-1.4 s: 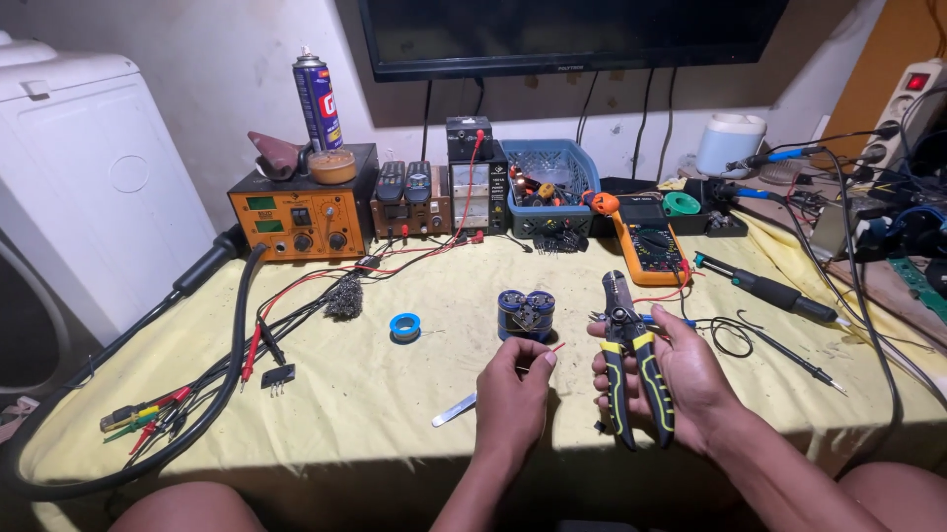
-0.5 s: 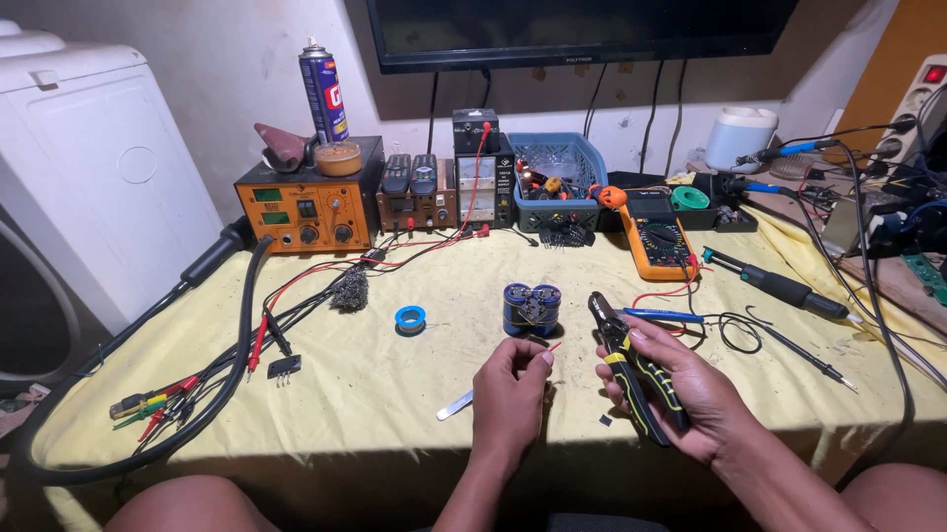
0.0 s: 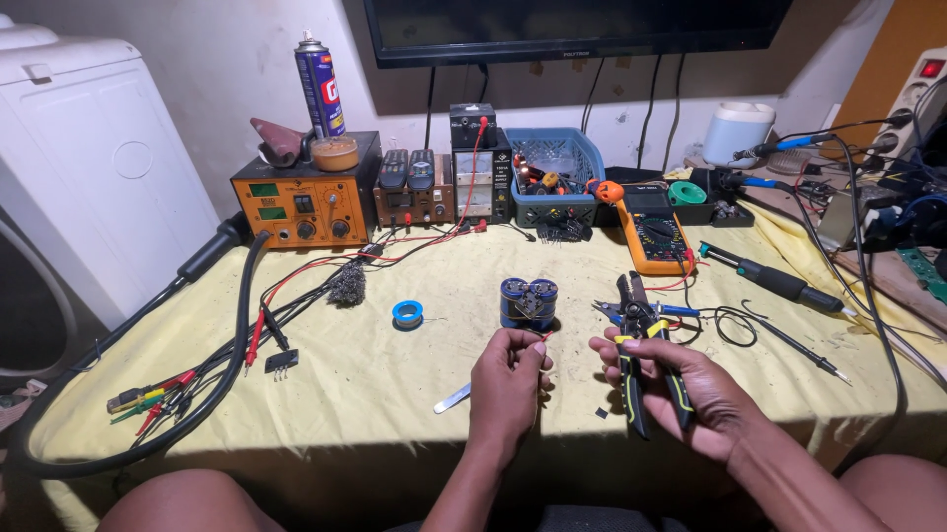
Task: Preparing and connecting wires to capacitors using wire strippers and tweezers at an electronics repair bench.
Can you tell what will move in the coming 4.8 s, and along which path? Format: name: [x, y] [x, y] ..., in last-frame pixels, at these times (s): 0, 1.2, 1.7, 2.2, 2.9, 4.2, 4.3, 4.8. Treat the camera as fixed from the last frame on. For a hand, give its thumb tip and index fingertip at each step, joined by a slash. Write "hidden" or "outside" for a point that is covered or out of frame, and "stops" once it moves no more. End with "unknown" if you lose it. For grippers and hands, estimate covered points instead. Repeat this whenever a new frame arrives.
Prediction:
black and yellow wire stripper: [645, 343] [644, 357] [643, 363] [640, 365] [638, 369] stops
left hand: [539, 343]/[544, 347] [577, 290]/[581, 308] [581, 305]/[583, 320] [584, 307]/[574, 322] [583, 299]/[573, 326] [573, 307]/[582, 323] [571, 306]/[581, 325] [572, 307]/[577, 330]
right hand: [625, 347]/[601, 337] [622, 374]/[591, 353] [621, 384]/[612, 378] [613, 387]/[591, 362] [609, 391]/[599, 369] [604, 398]/[607, 383] [603, 399]/[601, 383] [608, 402]/[612, 385]

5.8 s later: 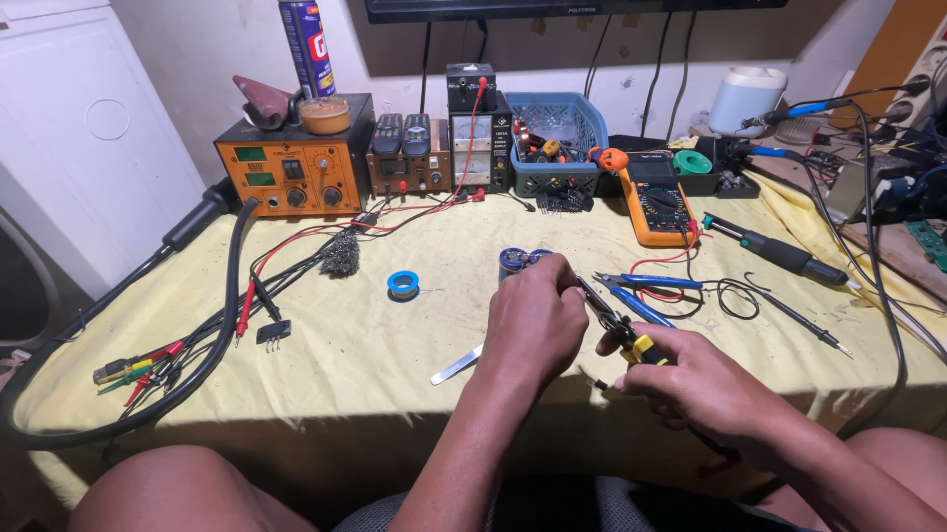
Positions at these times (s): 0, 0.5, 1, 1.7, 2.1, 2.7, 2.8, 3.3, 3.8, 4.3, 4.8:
black and yellow wire stripper: [644, 349] [650, 348] [657, 343] [691, 307] [687, 284] [722, 261] [733, 253] [740, 262] [743, 280] [738, 293] [741, 299]
short red wire: hidden hidden hidden hidden hidden hidden hidden hidden hidden [514, 300] [537, 286]
left hand: [565, 290]/[571, 300] [575, 294]/[572, 305] [577, 296]/[574, 308] [564, 291]/[563, 304] [541, 293]/[544, 299] [540, 305]/[541, 313] [542, 304]/[544, 312] [532, 299]/[536, 305] [512, 289]/[514, 299] [507, 295]/[510, 297] [530, 295]/[528, 288]
right hand: [616, 381]/[600, 363] [634, 383]/[605, 365] [646, 381]/[643, 365] [658, 324]/[679, 275] [657, 300]/[663, 234] [688, 261]/[730, 233] [698, 242]/[699, 244] [741, 215]/[704, 258] [718, 292]/[754, 282] [716, 297]/[751, 299] [578, 289]/[566, 267]

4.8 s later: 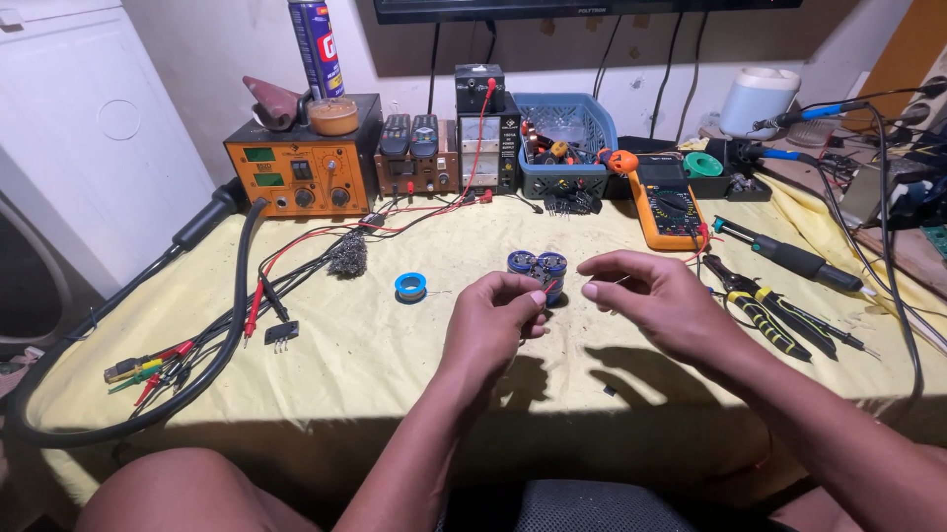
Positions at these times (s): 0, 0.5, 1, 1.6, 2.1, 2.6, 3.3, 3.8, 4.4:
short red wire: [549, 287] [566, 316] [562, 311] [586, 329] [609, 314] [605, 318] [592, 316] [614, 329] [591, 330]
blue solder spool: [410, 287] [410, 287] [410, 287] [417, 287] [547, 326] [548, 333] [550, 342] [546, 333] hidden
left hand: [542, 296]/[540, 289] [558, 322]/[555, 310] [548, 314]/[551, 298] [422, 303]/[418, 274] [553, 342]/[563, 310] [554, 349]/[566, 326] [555, 347]/[559, 336] [536, 336]/[558, 310] [580, 330]/[577, 336]
right hand: [590, 290]/[578, 268] [580, 313]/[570, 310] [577, 312]/[571, 309] [594, 332]/[591, 333] [622, 318]/[617, 315] [616, 320]/[613, 318] [599, 323]/[597, 328] [627, 332]/[623, 335] [603, 327]/[606, 337]

